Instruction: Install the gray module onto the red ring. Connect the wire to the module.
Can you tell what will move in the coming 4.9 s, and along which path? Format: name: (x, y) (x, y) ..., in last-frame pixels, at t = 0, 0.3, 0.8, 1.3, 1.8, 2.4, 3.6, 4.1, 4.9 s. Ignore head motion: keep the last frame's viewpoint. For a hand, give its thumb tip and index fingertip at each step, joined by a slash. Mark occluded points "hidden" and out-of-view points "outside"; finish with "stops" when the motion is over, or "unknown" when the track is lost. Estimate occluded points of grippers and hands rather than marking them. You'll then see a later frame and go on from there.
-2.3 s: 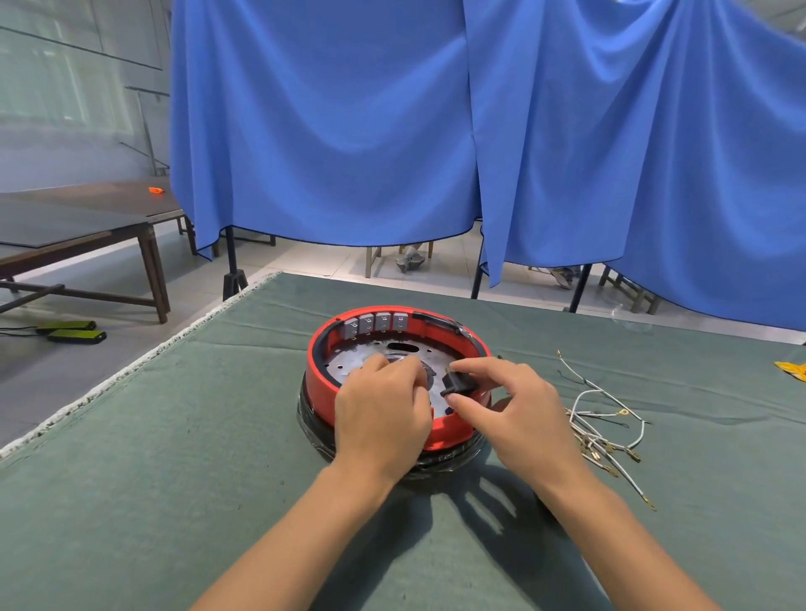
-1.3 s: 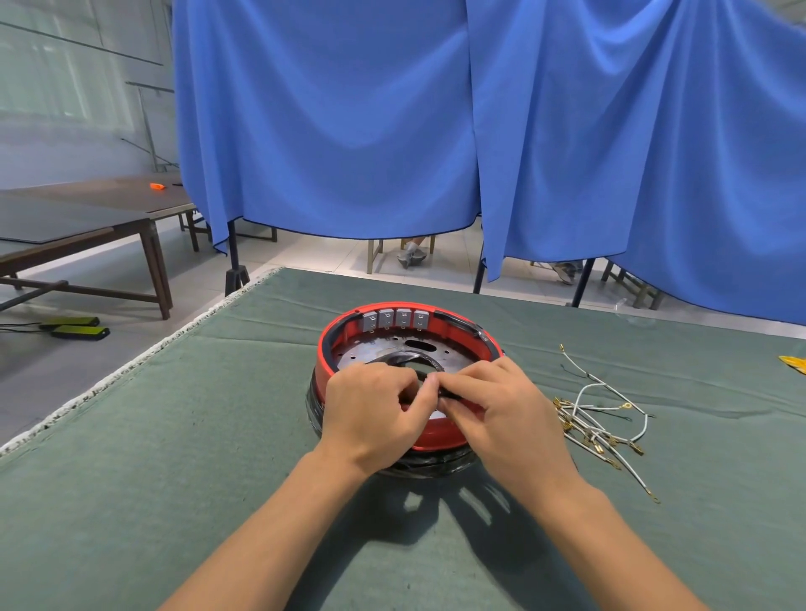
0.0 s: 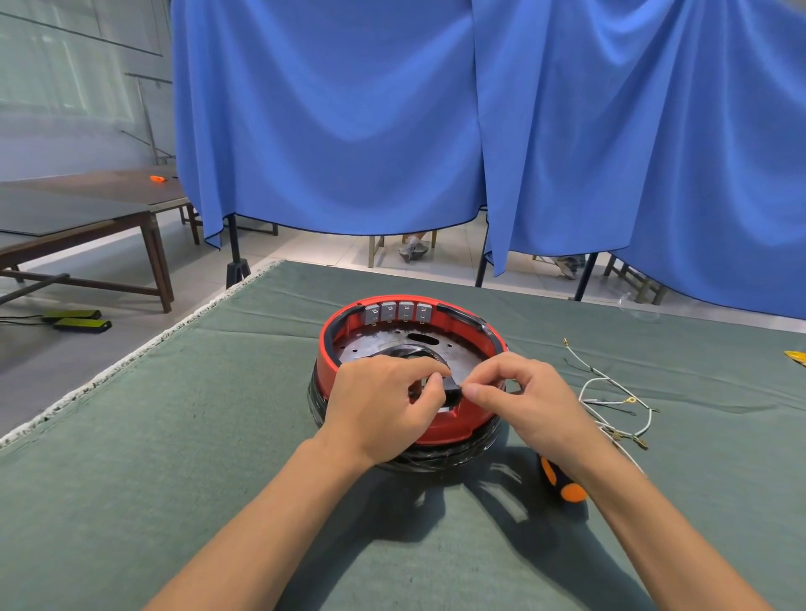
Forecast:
small dark gray module: (450, 391) (449, 396) (440, 398) (439, 407) (442, 407) (441, 410) hidden hidden hidden
white wire with brass terminals: (607, 380) (607, 380) (607, 380) (607, 380) (607, 380) (607, 380) (569, 397) (559, 339) (482, 301)
left hand: (440, 369)/(454, 370) (442, 372)/(435, 380) (425, 369)/(434, 381) (402, 355)/(412, 386) (406, 351)/(410, 371) (405, 347)/(406, 368) (474, 398)/(480, 368) (442, 364)/(443, 375) (451, 345)/(469, 369)
right hand: (459, 385)/(461, 392) (441, 373)/(443, 395) (442, 375)/(450, 409) (415, 385)/(448, 423) (421, 384)/(432, 407) (420, 389)/(435, 413) (576, 383)/(570, 387) (578, 325)/(575, 310) (493, 367)/(485, 355)

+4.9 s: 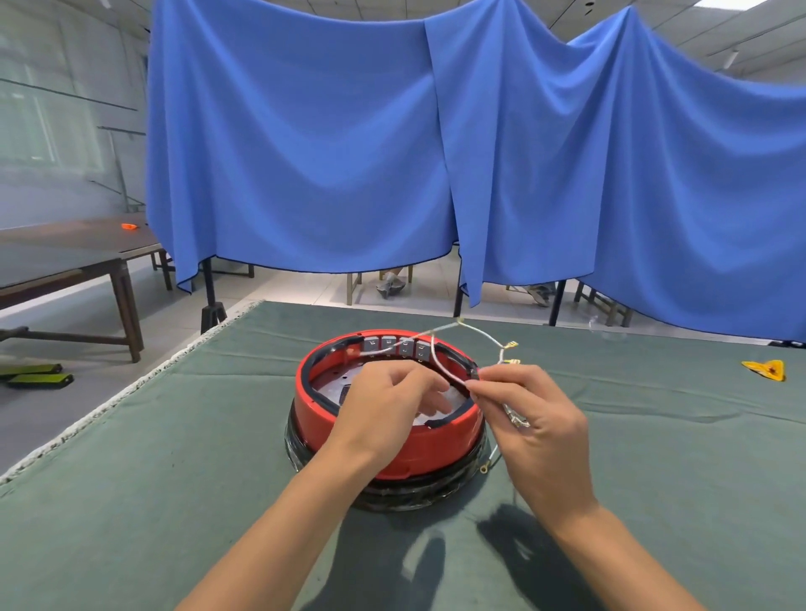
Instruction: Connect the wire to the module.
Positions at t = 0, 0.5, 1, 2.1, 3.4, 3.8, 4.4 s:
red ring housing on black base: (388, 413) (388, 413) (388, 413) (388, 413) (388, 413) (388, 413) (399, 461)
white wire with brass terminals: (461, 328) (453, 308) (453, 315) (403, 376) (432, 391) (422, 435) (412, 454)
left hand: (434, 372)/(454, 394) (428, 382)/(421, 366) (432, 384)/(446, 376) (429, 416)/(459, 429) (425, 357)/(410, 347) (405, 357)/(408, 385) (393, 389)/(399, 421)
right hand: (476, 391)/(467, 380) (462, 411)/(452, 400) (470, 377)/(498, 394) (449, 397)/(454, 401) (445, 400)/(447, 384) (472, 416)/(455, 401) (455, 440)/(454, 473)

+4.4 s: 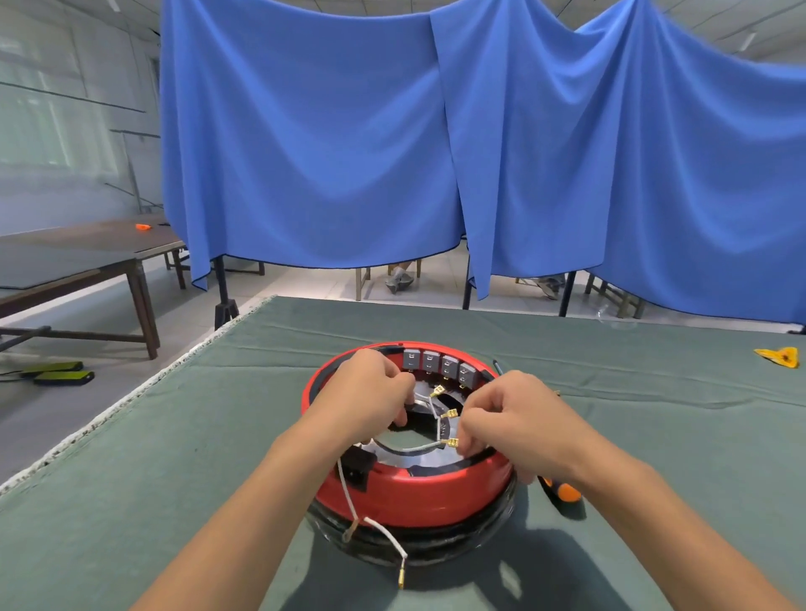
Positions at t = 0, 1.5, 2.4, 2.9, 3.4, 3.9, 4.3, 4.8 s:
red ring housing on black base: (409, 443) (376, 474) (360, 486) (360, 486) (364, 484) stops
white wire with brass terminals: (422, 435) (391, 462) (405, 448) (409, 452) (410, 455) (410, 455) (408, 450) (399, 465)
left hand: (403, 376)/(409, 406) (392, 404)/(392, 424) (391, 406)/(389, 414) (390, 409)/(396, 408) (391, 394)/(378, 415) (391, 397)/(380, 415) (396, 401)/(392, 414) (397, 401)/(392, 423)
right hand: (463, 422)/(462, 453) (459, 407)/(464, 391) (431, 372)/(421, 375) (430, 372)/(419, 367) (431, 374)/(420, 371) (430, 380)/(423, 383) (431, 373)/(425, 357) (392, 408)/(401, 412)

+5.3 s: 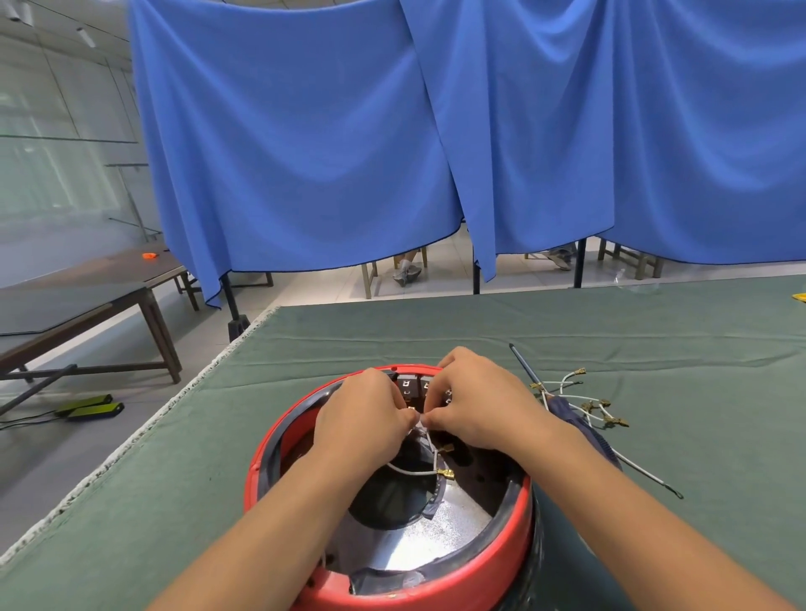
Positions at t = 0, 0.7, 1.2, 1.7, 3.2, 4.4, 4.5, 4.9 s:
white wire with brass terminals: (426, 464) (426, 457) (425, 457) (429, 459) (405, 466) (420, 462) stops
left hand: (415, 407)/(406, 420) (407, 396)/(403, 405) (409, 395)/(402, 406) (398, 385)/(382, 406) (381, 404)/(393, 394) (397, 404)/(403, 407) stops
right hand: (414, 411)/(418, 414) (447, 382)/(429, 370) (445, 379)/(426, 374) (445, 381)/(429, 380) (419, 395)/(420, 370) (430, 383)/(424, 368) stops

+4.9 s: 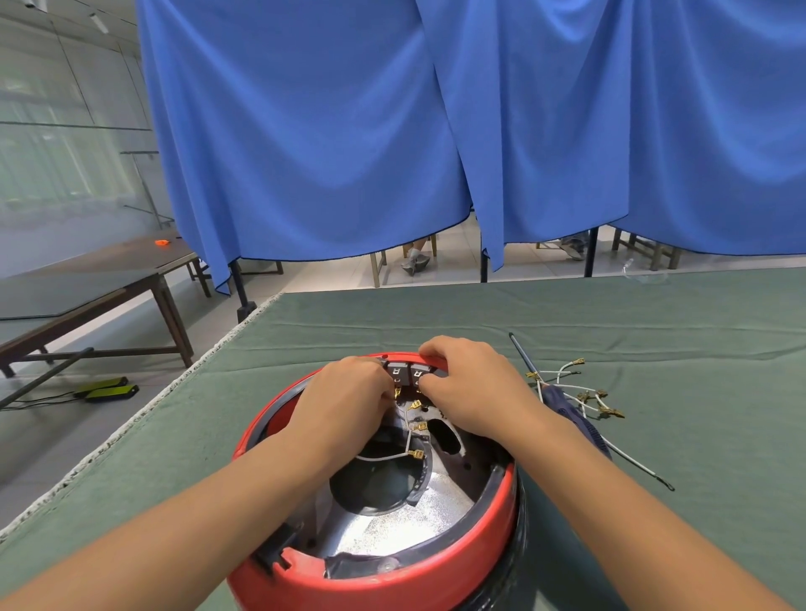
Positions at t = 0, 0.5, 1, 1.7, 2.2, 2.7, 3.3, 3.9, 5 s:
white wire with brass terminals: (407, 446) (409, 444) (419, 440) (419, 441) (418, 440) (420, 441) (417, 445) (427, 449) (417, 454)
left hand: (391, 393)/(396, 394) (389, 388)/(397, 388) (388, 393)/(394, 399) (401, 383)/(386, 395) (398, 378)/(381, 395) (402, 382)/(388, 397) (394, 382)/(386, 392) (400, 384)/(395, 396) (397, 393)/(385, 393)
right hand: (421, 370)/(416, 356) (423, 368)/(414, 348) (422, 371)/(415, 351) (426, 371)/(416, 352) (433, 370)/(416, 361) (405, 362)/(404, 345) (410, 354)/(391, 360) (421, 346)/(412, 371) (426, 348)/(406, 370)

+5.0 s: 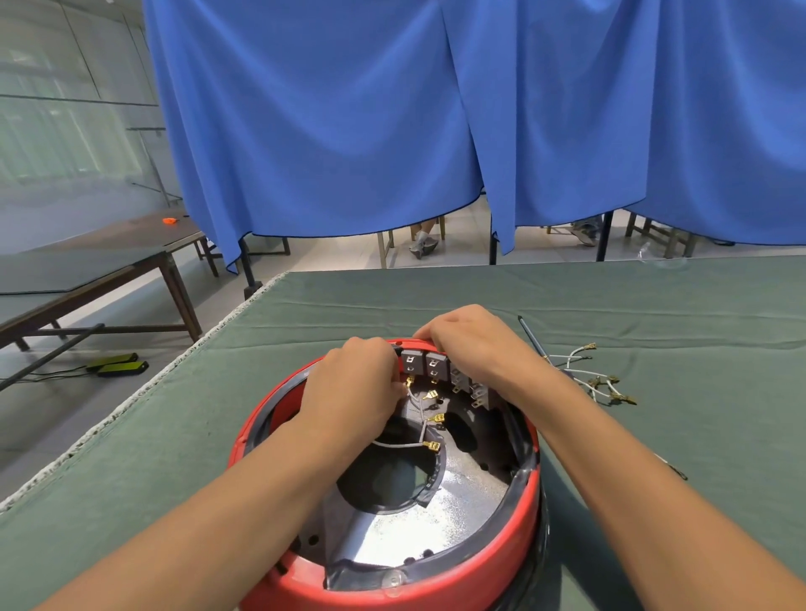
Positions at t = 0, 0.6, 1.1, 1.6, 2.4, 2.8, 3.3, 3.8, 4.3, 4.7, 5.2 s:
white wire with brass terminals: (421, 435) (427, 435) (434, 430) (441, 430) (443, 427) (445, 425) (446, 430) (448, 430) (449, 428) (442, 412) (455, 403)
left hand: (402, 374)/(390, 373) (425, 378)/(431, 383) (434, 376)/(422, 385) (428, 372)/(418, 381) (428, 374)/(415, 388) (432, 371)/(416, 390) (439, 376)/(423, 388) (437, 378)/(417, 401) (443, 370)/(423, 384) (421, 362)/(404, 379) (443, 374)/(431, 378)
right hand: (432, 328)/(412, 351) (439, 334)/(428, 345) (433, 329)/(428, 347) (439, 314)/(410, 339) (436, 308)/(429, 337) (441, 307)/(431, 337) (448, 310)/(431, 338) (442, 312)/(434, 339) (445, 323)/(436, 334) (442, 353)/(440, 351) (443, 354)/(439, 357)

